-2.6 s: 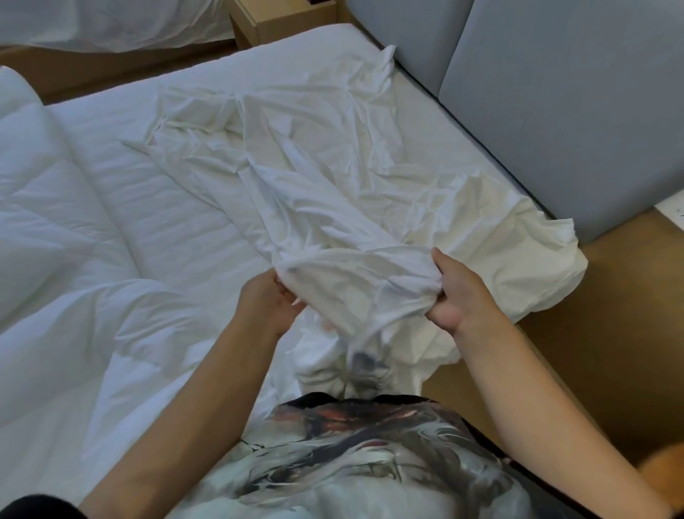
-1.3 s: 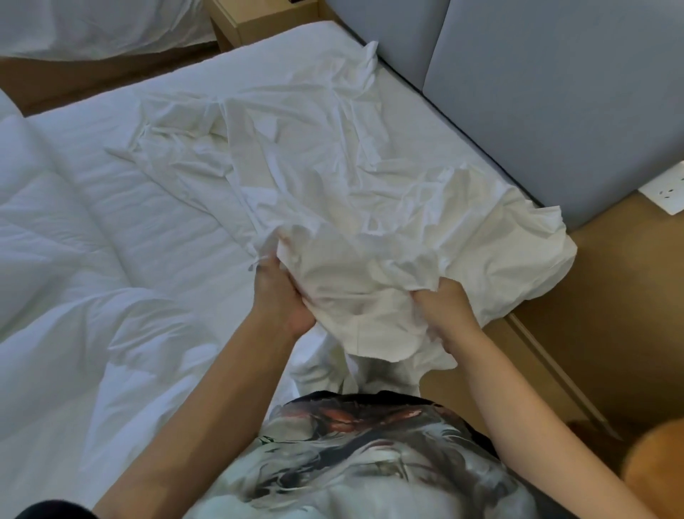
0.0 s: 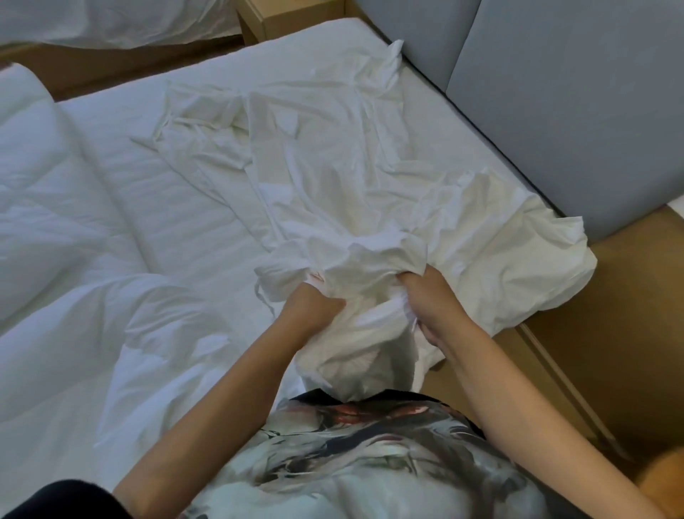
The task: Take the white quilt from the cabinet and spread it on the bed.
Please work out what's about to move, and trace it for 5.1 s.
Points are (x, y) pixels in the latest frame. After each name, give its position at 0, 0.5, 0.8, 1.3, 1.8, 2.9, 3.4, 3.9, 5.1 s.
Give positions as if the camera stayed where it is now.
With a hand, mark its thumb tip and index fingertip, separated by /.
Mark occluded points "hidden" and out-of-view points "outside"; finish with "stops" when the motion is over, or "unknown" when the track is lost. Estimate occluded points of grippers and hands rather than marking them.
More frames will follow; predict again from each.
white duvet cover: (353, 214) (353, 218) (348, 221) (345, 219) (345, 219) (328, 224) (304, 245) (303, 249) (296, 259)
left hand: (347, 296)/(341, 295) (361, 299)/(355, 307) (307, 278)/(309, 280) (311, 289)/(300, 289) (334, 321)/(311, 329) (232, 299)/(226, 309) (241, 301)/(253, 340) (282, 309)/(297, 317) (251, 306)/(258, 305)
right hand: (393, 263)/(383, 256) (394, 281)/(382, 279) (351, 314)/(352, 299) (359, 307)/(351, 297) (382, 281)/(373, 271) (331, 290)/(325, 278) (235, 332)/(249, 309) (282, 329)/(279, 306) (299, 339)/(296, 352)

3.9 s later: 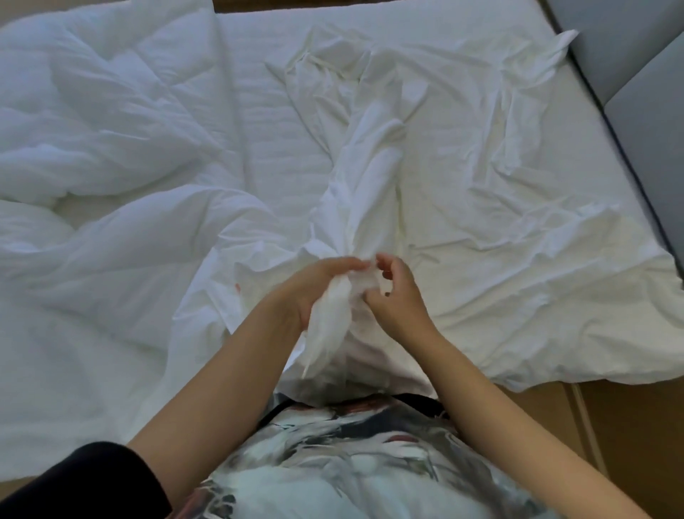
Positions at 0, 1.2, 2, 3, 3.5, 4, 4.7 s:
white duvet cover: (411, 219) (400, 227) (266, 305) (216, 278) (226, 266) (246, 270) (247, 275)
left hand: (375, 268)/(381, 281) (347, 255)/(346, 256) (171, 375)/(229, 379) (171, 380)/(200, 374) (186, 345)/(197, 351) (206, 349)/(206, 372) (191, 361)/(222, 349)
right hand: (361, 287)/(364, 264) (372, 302)/(363, 312) (217, 445)/(193, 477) (225, 380)/(203, 381) (176, 361)/(180, 363) (229, 364)/(270, 354) (282, 380)/(266, 391)

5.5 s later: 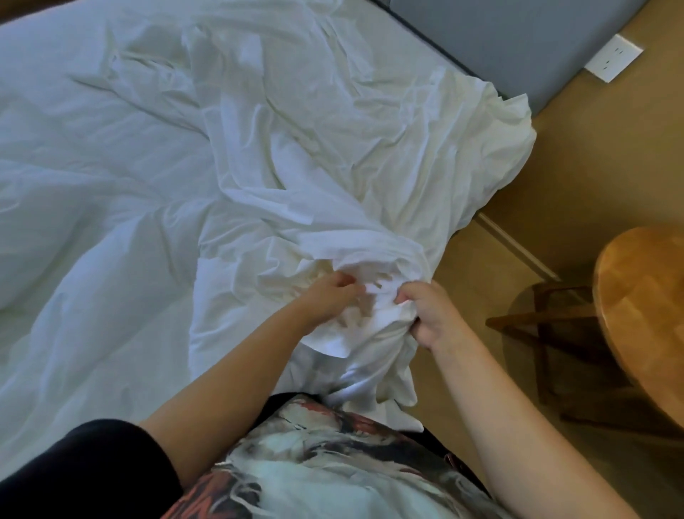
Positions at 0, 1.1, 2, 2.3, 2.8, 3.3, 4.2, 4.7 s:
white duvet cover: (337, 187) (352, 194) (363, 204) (361, 207) (350, 207) (349, 201) (345, 199) (337, 199)
left hand: (364, 287)/(368, 290) (339, 315)/(315, 325) (359, 321)/(341, 308) (367, 296)/(372, 306) (301, 304)/(293, 309) (326, 298)/(319, 311) (358, 295)/(360, 284) (293, 293)/(272, 292)
right hand: (398, 304)/(395, 292) (418, 288)/(416, 270) (410, 296)/(418, 286) (406, 302)/(414, 291) (422, 288)/(419, 280) (431, 274)/(429, 270) (392, 287)/(402, 271) (434, 255)/(428, 244)

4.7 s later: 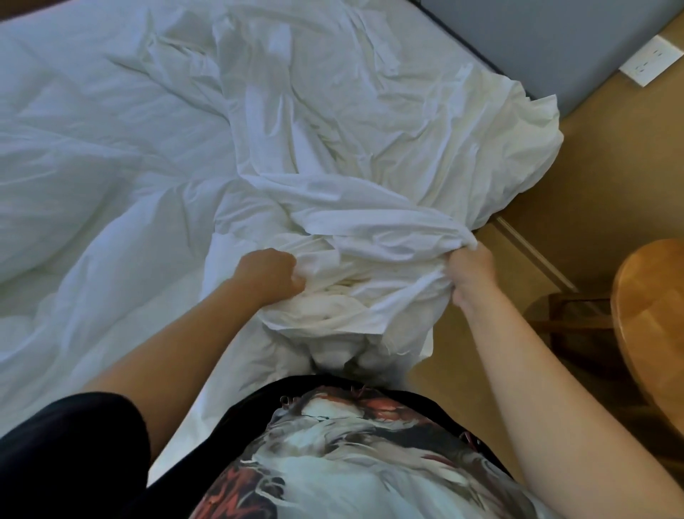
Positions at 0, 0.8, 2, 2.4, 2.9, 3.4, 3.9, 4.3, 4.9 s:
white duvet cover: (353, 182) (353, 169) (353, 182) (349, 181) (352, 177) (345, 169) (353, 164) (394, 142) (506, 81)
left hand: (303, 271)/(284, 270) (418, 194)/(404, 203) (333, 283)/(329, 280) (290, 260)/(287, 264) (417, 211)/(412, 226) (387, 230)/(393, 235) (423, 201)/(427, 212) (468, 169)/(467, 188) (533, 134)/(540, 135)
right hand: (445, 243)/(440, 233) (383, 225)/(388, 218) (405, 239)/(410, 234) (444, 261)/(443, 259) (372, 255)/(391, 241) (384, 233)/(378, 216) (433, 220)/(419, 217) (467, 202)/(471, 224) (534, 137)/(529, 140)

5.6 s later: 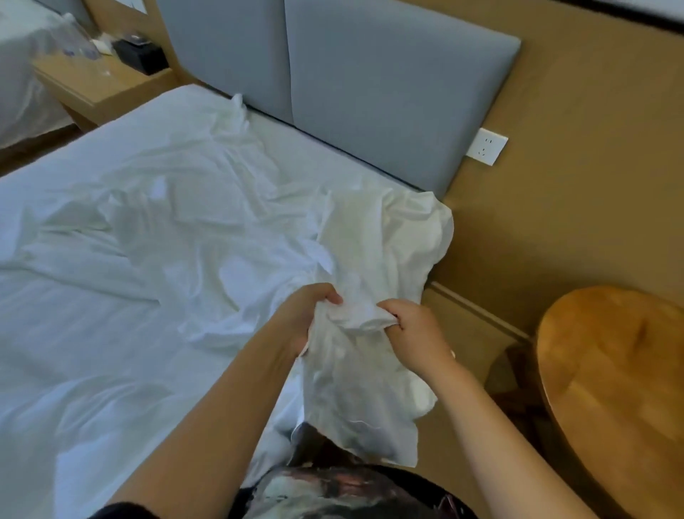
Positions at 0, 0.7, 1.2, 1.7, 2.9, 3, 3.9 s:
white duvet cover: (278, 262) (211, 252) (223, 263) (217, 266) (118, 280) (124, 282) (129, 287)
left hand: (343, 303)/(353, 303) (263, 286)/(288, 268) (286, 307)/(284, 310) (241, 295)/(245, 292) (176, 297)/(202, 292) (182, 299)/(201, 297) (178, 308)/(171, 277)
right hand: (383, 316)/(365, 314) (307, 288)/(299, 304) (277, 326)/(274, 340) (297, 287)/(288, 291) (187, 286)/(188, 297) (199, 289)/(195, 289) (222, 294)/(210, 313)

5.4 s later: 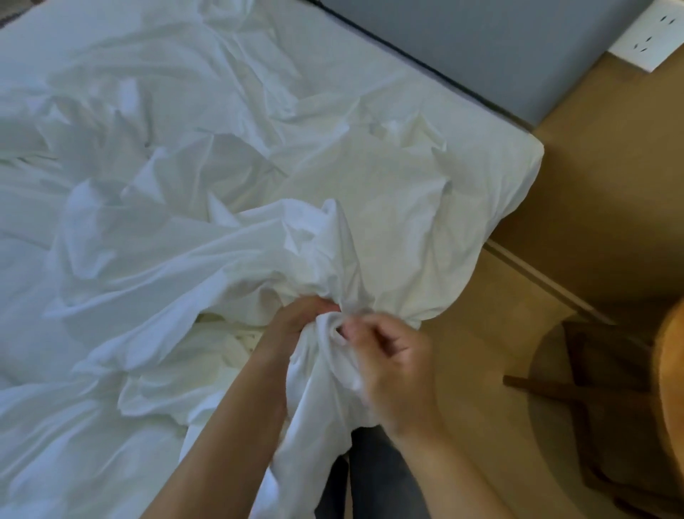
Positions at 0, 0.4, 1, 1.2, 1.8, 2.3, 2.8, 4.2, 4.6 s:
white duvet cover: (251, 241) (234, 247) (210, 267) (213, 270) (215, 267) (230, 261) (247, 262) (247, 264) (241, 271)
right hand: (340, 314)/(340, 338) (337, 307)/(326, 323) (288, 390)/(287, 400) (337, 336)/(350, 335) (337, 322)/(328, 358) (352, 348)/(338, 333) (361, 321)/(352, 347) (378, 316)/(372, 338) (338, 327)/(339, 363)

